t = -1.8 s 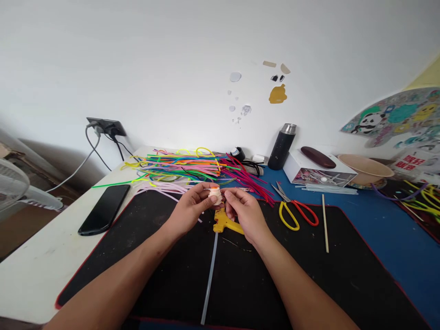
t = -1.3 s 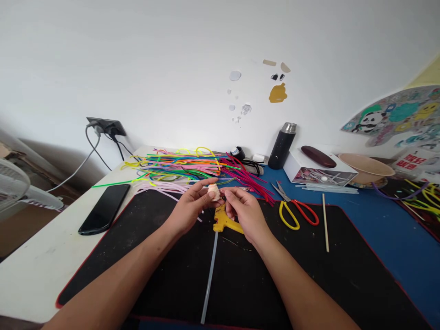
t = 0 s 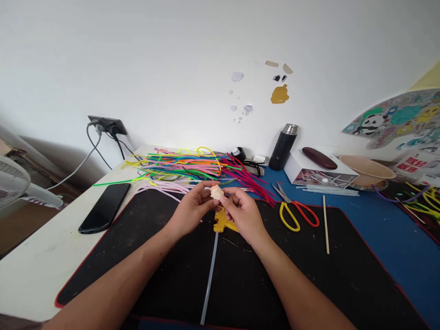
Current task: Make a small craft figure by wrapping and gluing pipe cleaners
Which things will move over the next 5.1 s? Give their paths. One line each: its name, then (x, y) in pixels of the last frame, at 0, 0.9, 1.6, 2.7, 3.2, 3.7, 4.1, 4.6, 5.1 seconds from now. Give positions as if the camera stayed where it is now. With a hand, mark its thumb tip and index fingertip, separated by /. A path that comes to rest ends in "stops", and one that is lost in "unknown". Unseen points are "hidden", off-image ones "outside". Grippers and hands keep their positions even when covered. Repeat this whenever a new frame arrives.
left hand: (223, 200)/(220, 186) (222, 196)/(222, 186) (221, 199)/(223, 190) (222, 198)/(217, 194) (221, 199)/(217, 195) (213, 187)/(214, 183) (213, 187)/(212, 187) (215, 190)/(213, 189) (216, 190)/(215, 187)

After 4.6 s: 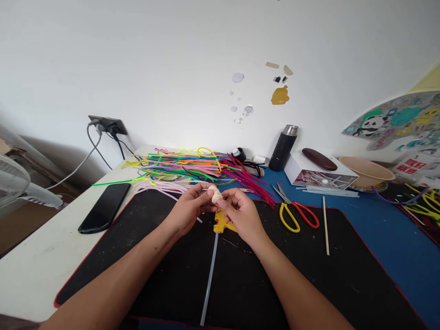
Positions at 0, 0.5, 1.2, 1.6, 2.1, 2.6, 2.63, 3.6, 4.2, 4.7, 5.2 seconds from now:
left hand: (215, 190)/(213, 189) (216, 191)/(215, 188) (221, 195)/(217, 188) (225, 203)/(222, 193) (223, 201)/(223, 192) (224, 203)/(224, 195) (224, 202)/(224, 194) (219, 196)/(222, 186) stops
right hand: (217, 198)/(222, 199) (218, 198)/(222, 198) (222, 193)/(221, 194) (220, 198)/(222, 197) (225, 192)/(222, 196) (225, 192)/(223, 196) (225, 192)/(223, 196) (220, 195)/(221, 198) stops

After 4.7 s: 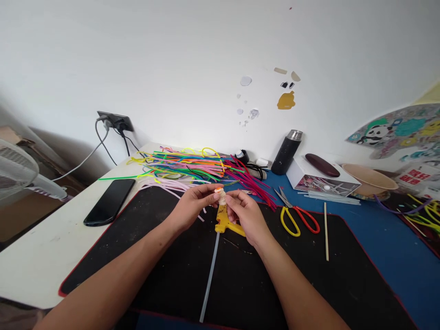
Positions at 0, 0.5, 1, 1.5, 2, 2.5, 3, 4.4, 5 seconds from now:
left hand: (222, 196)/(224, 189) (223, 196)/(224, 190) (223, 199)/(222, 191) (223, 197)/(223, 189) (222, 196)/(221, 190) (222, 194)/(217, 192) (219, 191)/(216, 192) (224, 193)/(221, 198) (224, 195)/(220, 198)

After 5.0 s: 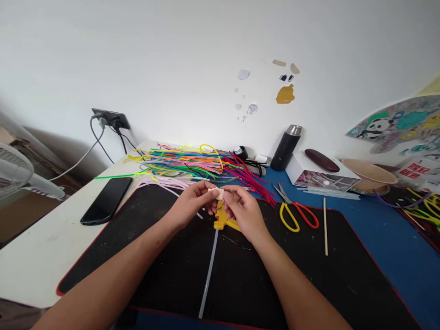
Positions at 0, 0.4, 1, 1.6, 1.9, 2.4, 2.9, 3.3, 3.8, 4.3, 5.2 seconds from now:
small cream and orange pipe cleaner figure: (219, 193) (219, 189) (219, 190) (215, 185) (220, 189) (225, 194) stops
left hand: (222, 191)/(218, 195) (218, 190)/(219, 188) (218, 188)/(215, 186) (213, 182)/(215, 186) (217, 186)/(222, 189) (225, 193)/(222, 196) (222, 195)/(218, 197) (222, 194)/(220, 197) (224, 194)/(221, 197) (224, 194)/(221, 194) (230, 201)/(224, 188)
right hand: (222, 192)/(221, 192) (224, 190)/(222, 194) (220, 194)/(220, 196) (221, 193)/(221, 197) (230, 187)/(227, 188) (228, 189)/(225, 191) stops

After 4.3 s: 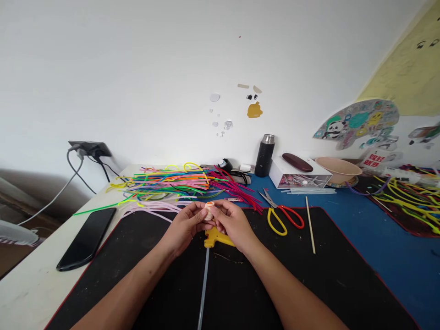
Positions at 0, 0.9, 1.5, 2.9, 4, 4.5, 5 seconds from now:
left hand: (209, 211)/(207, 211) (215, 217)/(209, 205) (212, 218)/(210, 209) (207, 218)/(207, 215) (208, 217)/(204, 212) (208, 217)/(206, 213) (213, 220)/(208, 216)

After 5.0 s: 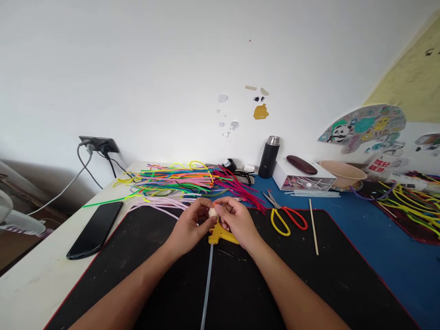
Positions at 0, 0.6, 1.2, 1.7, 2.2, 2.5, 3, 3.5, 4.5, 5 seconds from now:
left hand: (219, 216)/(213, 212) (217, 214)/(209, 207) (216, 214)/(209, 206) (215, 215)/(208, 207) (212, 212)/(206, 203) (212, 213)/(206, 204) (211, 213)/(206, 205) (211, 213)/(205, 205) (211, 213)/(206, 205) (213, 209)/(207, 203)

